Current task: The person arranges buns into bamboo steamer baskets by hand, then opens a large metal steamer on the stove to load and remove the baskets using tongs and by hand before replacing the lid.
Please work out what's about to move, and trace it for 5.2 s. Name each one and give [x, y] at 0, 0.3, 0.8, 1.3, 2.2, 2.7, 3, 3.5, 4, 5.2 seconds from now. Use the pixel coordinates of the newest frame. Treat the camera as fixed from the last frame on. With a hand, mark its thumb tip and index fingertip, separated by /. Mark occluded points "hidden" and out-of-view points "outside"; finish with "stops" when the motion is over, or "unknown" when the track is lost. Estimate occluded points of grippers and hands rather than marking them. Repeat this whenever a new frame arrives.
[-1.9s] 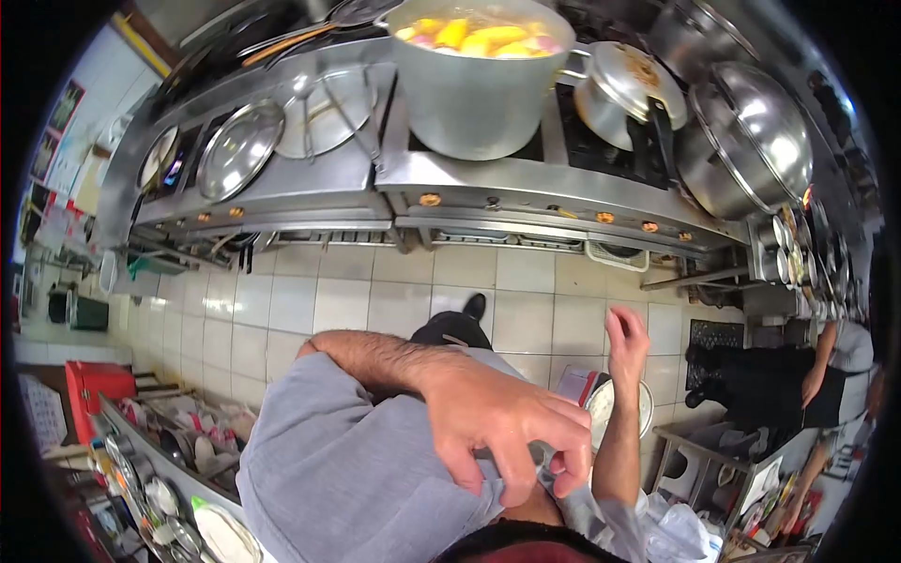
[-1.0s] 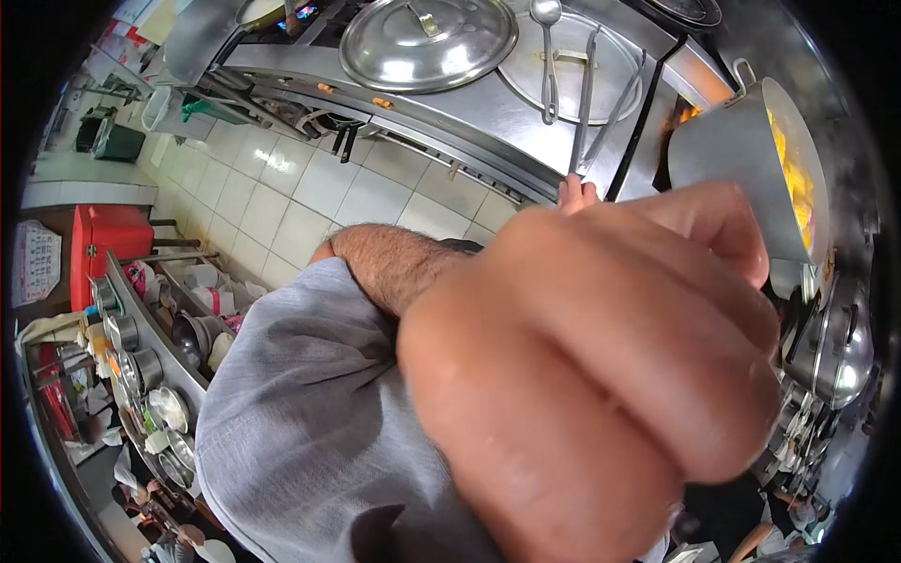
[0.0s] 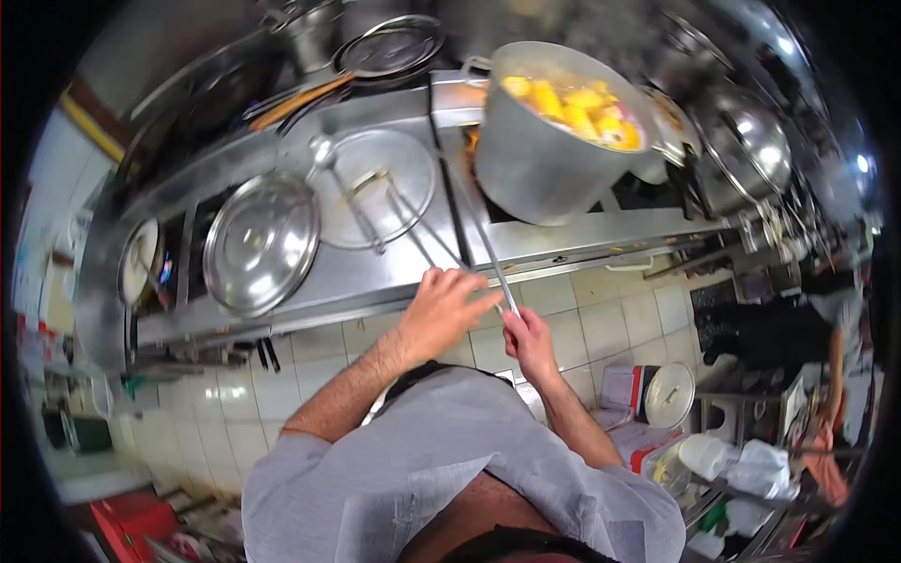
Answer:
long metal tongs: [472, 253] [586, 317] [755, 400] [802, 372] [857, 293] [845, 214] [819, 175] [806, 167] [801, 165] [799, 159]
domed steel steamer lid: [749, 138] [749, 138] [749, 138] [749, 138] [753, 146] [758, 129] [750, 105] [743, 100] [742, 95] [740, 84]
left hand: [475, 322]/[498, 295] [606, 368]/[642, 347] [730, 423]/[754, 410] [782, 386]/[794, 378] [782, 120]/[776, 108] [784, 97]/[776, 85] [775, 74]/[767, 65] [766, 62]/[758, 53] [762, 56]/[754, 47] [761, 54]/[752, 45]
right hand: [512, 308]/[506, 318] [635, 379]/[633, 378] [756, 430]/[755, 432] [794, 386]/[796, 387] [856, 292]/[849, 298] unknown

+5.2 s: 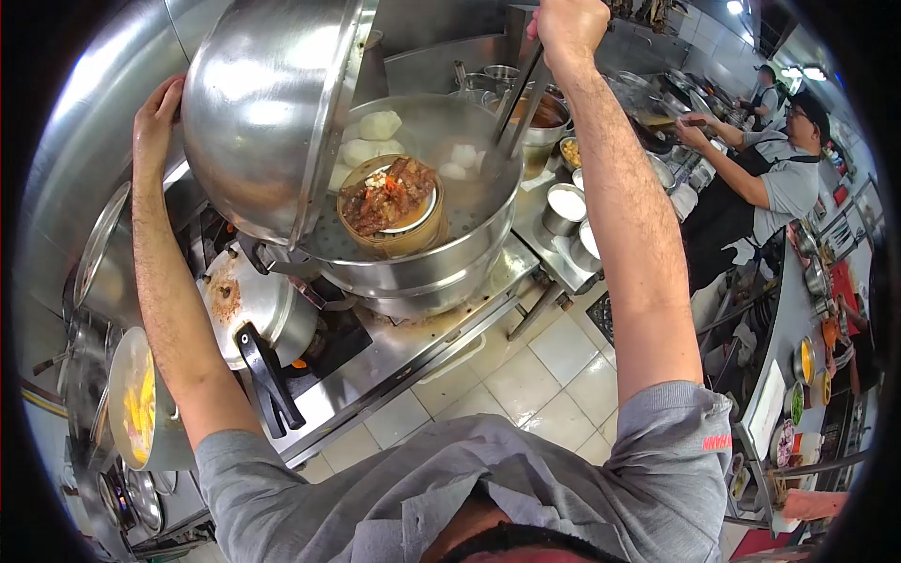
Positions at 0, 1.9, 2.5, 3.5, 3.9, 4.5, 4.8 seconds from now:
long metal tongs: [525, 84] hidden outside hidden hidden hidden hidden
domed steel steamer lid: [275, 115] hidden [438, 140] hidden hidden hidden hidden
bamboo basket of pinkish dumplings: [463, 165] hidden outside hidden hidden hidden hidden

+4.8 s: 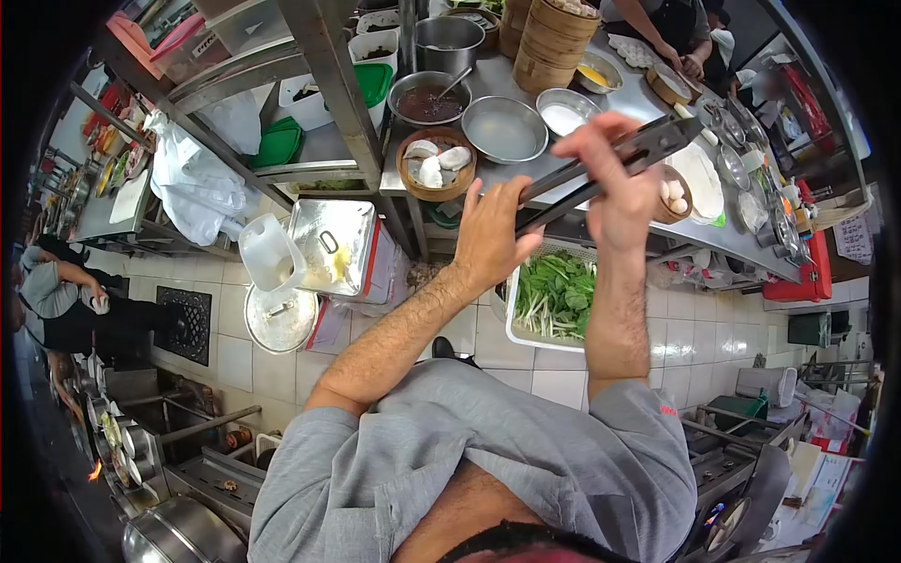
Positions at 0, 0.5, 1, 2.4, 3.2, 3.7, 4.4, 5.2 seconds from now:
long metal tongs: [591, 173] [576, 129] [514, 108] [84, 373] [64, 435] [68, 435] hidden hidden
domed steel steamer lid: [176, 535] [176, 535] [176, 535] outside outside outside outside outside
bamboo basket of white crescent dumplings: [436, 163] [436, 163] [434, 163] [150, 413] [101, 471] [103, 471] [110, 483] [110, 483]
left hand: [539, 235]/[527, 180] [373, 265]/[339, 219] [242, 358]/[214, 344] unknown
right hand: [590, 132]/[590, 133] [576, 90]/[564, 97] [492, 64]/[504, 81] [34, 344]/[45, 347] unknown

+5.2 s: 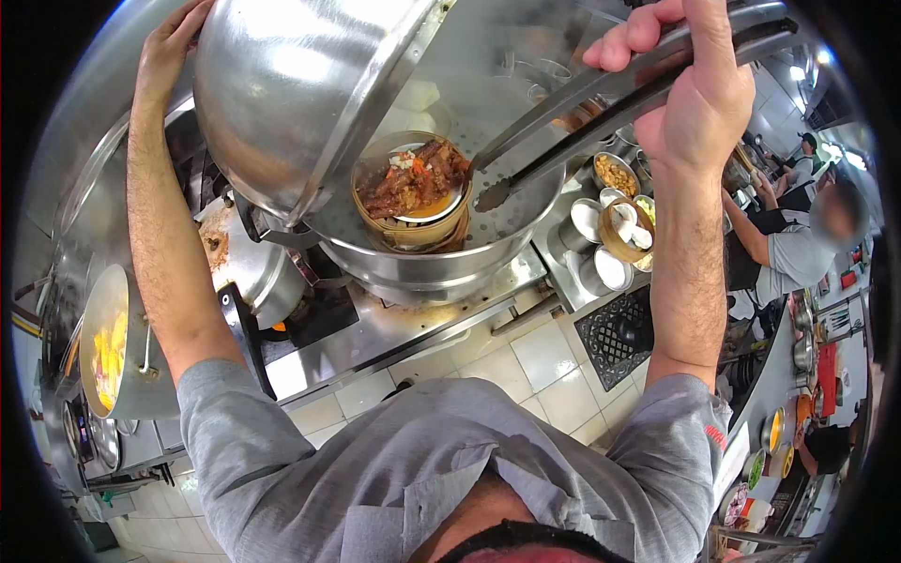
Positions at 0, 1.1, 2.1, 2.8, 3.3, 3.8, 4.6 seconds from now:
long metal tongs: [626, 91] [605, 87] [634, 99] [585, 88] [570, 95] [533, 98] [626, 58]
domed steel steamer lid: [307, 91] [321, 89] [294, 89] [279, 89] [277, 91] [282, 90] hidden
bamboo basket of braised meat: [411, 187] [421, 169] [495, 166] [489, 187] stops
bamboo basket of four round dumplings: [420, 242] [420, 242] [420, 242] [420, 242] [420, 242] [420, 216] [498, 133]
left hand: [197, 11]/[208, 0] outside [186, 17]/[195, 6] stops
right hand: outside/[680, 12] outside [634, 37]/[639, 56] outside/[607, 17] outside/[604, 26] outside/[561, 31] outside

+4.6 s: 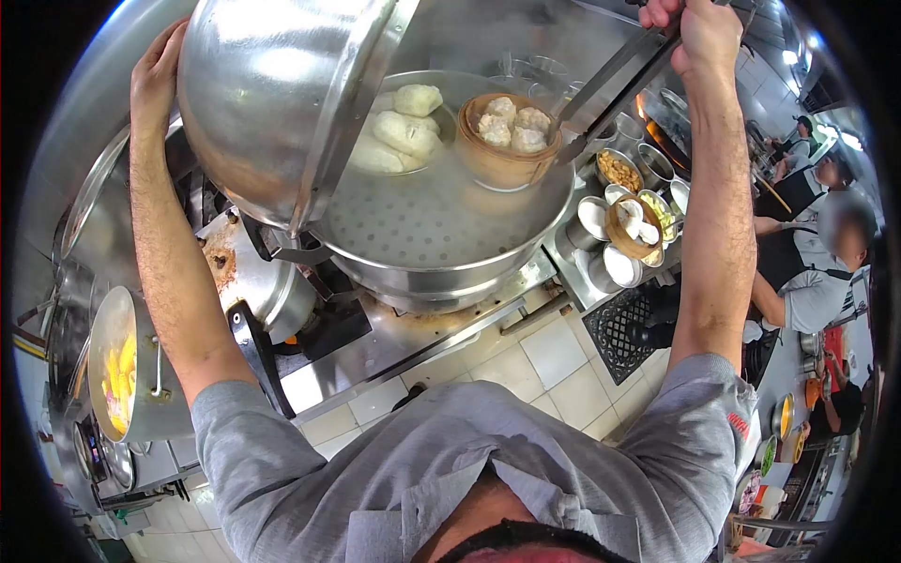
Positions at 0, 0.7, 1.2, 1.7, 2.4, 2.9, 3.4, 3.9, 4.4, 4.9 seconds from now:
long metal tongs: [641, 63] [645, 71] [768, 206] [734, 221] [742, 216] [712, 73] [496, 6] [453, 23] [452, 23] [468, 22]
domed steel steamer lid: hidden hidden [238, 65] [230, 76] [241, 91] [263, 96] [285, 92] [286, 96] [293, 98] [294, 95]
bamboo basket of white crescent dumplings: [635, 225] [635, 225] [635, 225] [647, 226] [663, 210] [601, 93] [408, 79] [385, 105] [391, 107] [394, 108]
right hand: outside outside [797, 158]/[792, 165] [741, 190]/[740, 197] [783, 165]/[785, 178] unknown

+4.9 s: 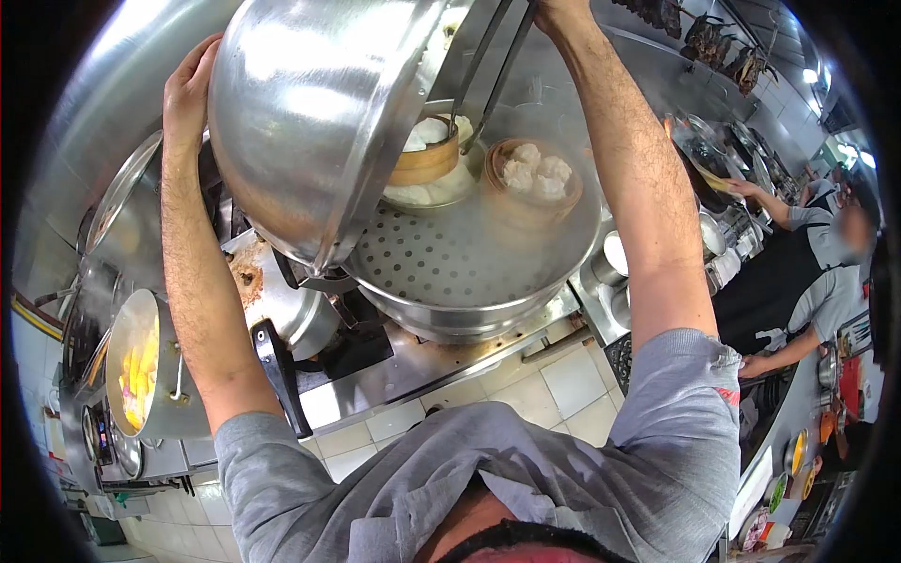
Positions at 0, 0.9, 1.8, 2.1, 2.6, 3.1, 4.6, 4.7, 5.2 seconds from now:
long metal tongs: [496, 59] [812, 310] outside outside outside outside hidden hidden hidden
domed steel steamer lid: [324, 124] [491, 219] [491, 219] [491, 219] [491, 219] hidden hidden hidden hidden
left hand: [213, 47]/[223, 37] [484, 66]/[468, 45] outside outside outside outside unknown
right hand: outside [849, 285]/[840, 292] unknown

